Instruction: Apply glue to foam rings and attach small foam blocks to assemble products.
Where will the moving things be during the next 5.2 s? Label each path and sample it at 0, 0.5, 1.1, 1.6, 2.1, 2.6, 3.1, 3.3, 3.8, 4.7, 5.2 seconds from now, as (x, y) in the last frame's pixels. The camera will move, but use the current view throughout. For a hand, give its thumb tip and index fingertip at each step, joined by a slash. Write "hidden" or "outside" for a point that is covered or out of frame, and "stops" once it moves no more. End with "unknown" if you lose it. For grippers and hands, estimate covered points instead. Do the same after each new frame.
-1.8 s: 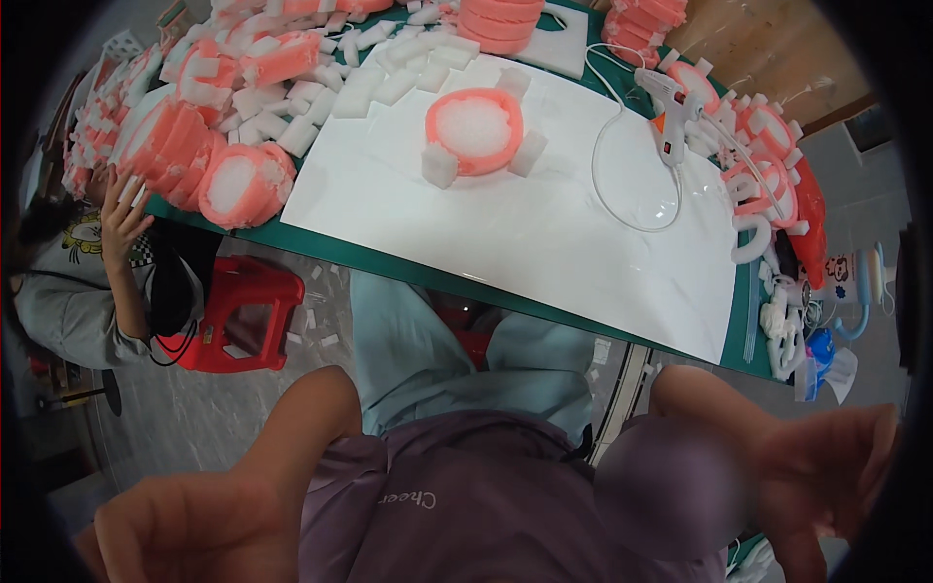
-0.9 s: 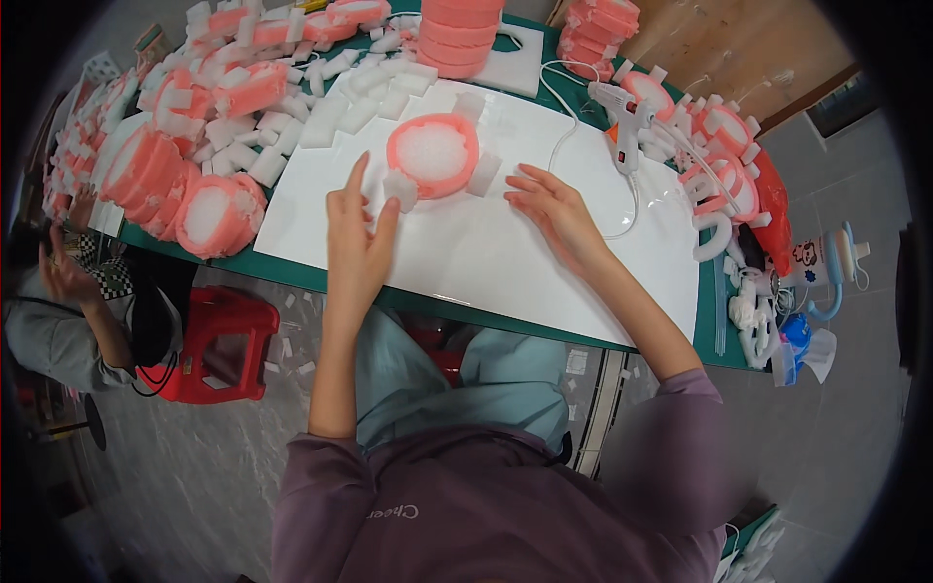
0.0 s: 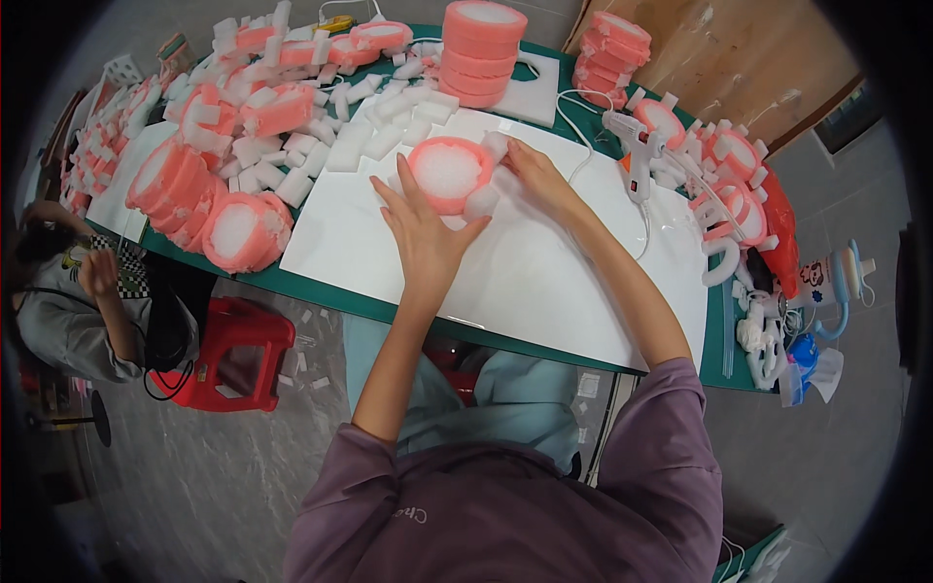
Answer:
pink foam ring with white center and tabs: (449, 173) (455, 182) (445, 220) (460, 208) (467, 200) (463, 213) stops
white hot glue gun: (634, 138) (634, 138) (634, 138) (634, 138) (634, 138) (635, 141) (591, 262) (572, 267) (565, 262) (589, 238) (636, 128)
left hand: (486, 223)/(404, 157) (471, 238)/(403, 150) (390, 286)/(349, 245) (428, 211)/(392, 182) (447, 196)/(423, 162) (446, 196)/(446, 157) stops
right hand: (506, 143)/(491, 139) (510, 169)/(499, 162) (516, 269)/(508, 181) (510, 237)/(502, 221) (513, 249)/(505, 226) (624, 171)/(646, 163) (606, 290)/(603, 275) (586, 299)/(588, 281) (583, 293)/(588, 274) (593, 269)/(594, 260) (627, 144)/(635, 148)

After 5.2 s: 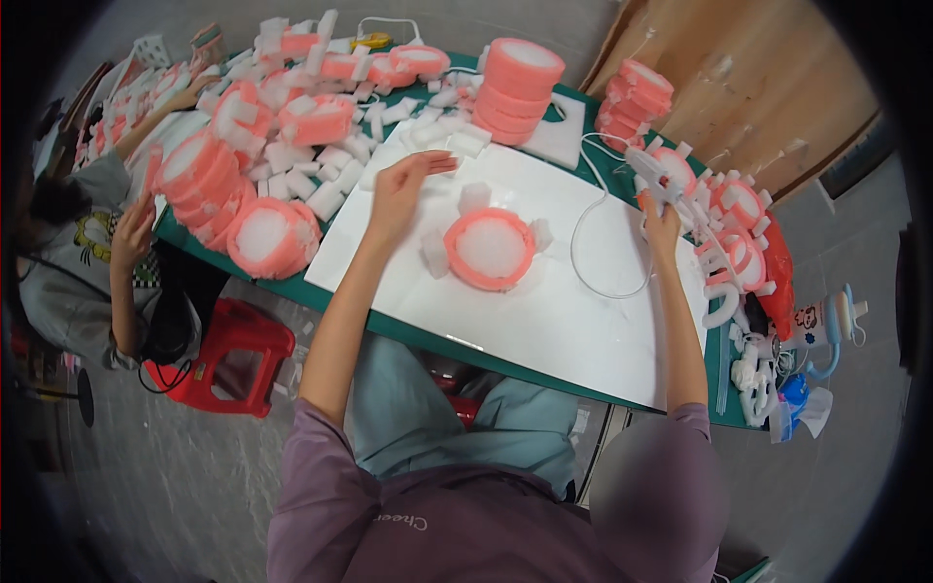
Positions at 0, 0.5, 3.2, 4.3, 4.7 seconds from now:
small white foam block: hidden hidden hidden (535, 272) (534, 316)
right hand: (647, 193)/(653, 197) (649, 203)/(664, 203) (802, 521)/(814, 534) (573, 314)/(595, 282) (550, 326)/(549, 305)

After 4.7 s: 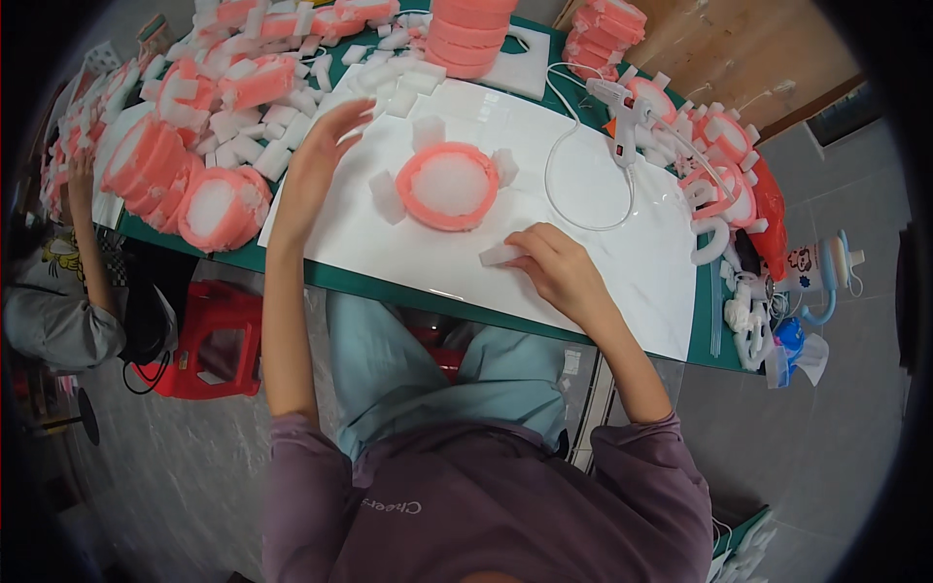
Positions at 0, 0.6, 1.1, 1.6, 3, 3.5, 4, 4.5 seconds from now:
small white foam block: (500, 255) (474, 238) (469, 234) stops
left hand: (350, 139)/(369, 106) (431, 163)/(436, 140) (431, 167)/(430, 150) (435, 166)/(428, 152) (430, 166)/(440, 138) (346, 69)/(390, 62) (373, 131)/(433, 172) (540, 424)/(543, 433)
right hand: (516, 264)/(512, 241) (493, 248)/(486, 217) (490, 246)/(476, 213) (473, 241)/(467, 208) (471, 255)/(469, 211) (838, 358)/(839, 388) (895, 350)/(895, 339) (636, 511)/(619, 488)

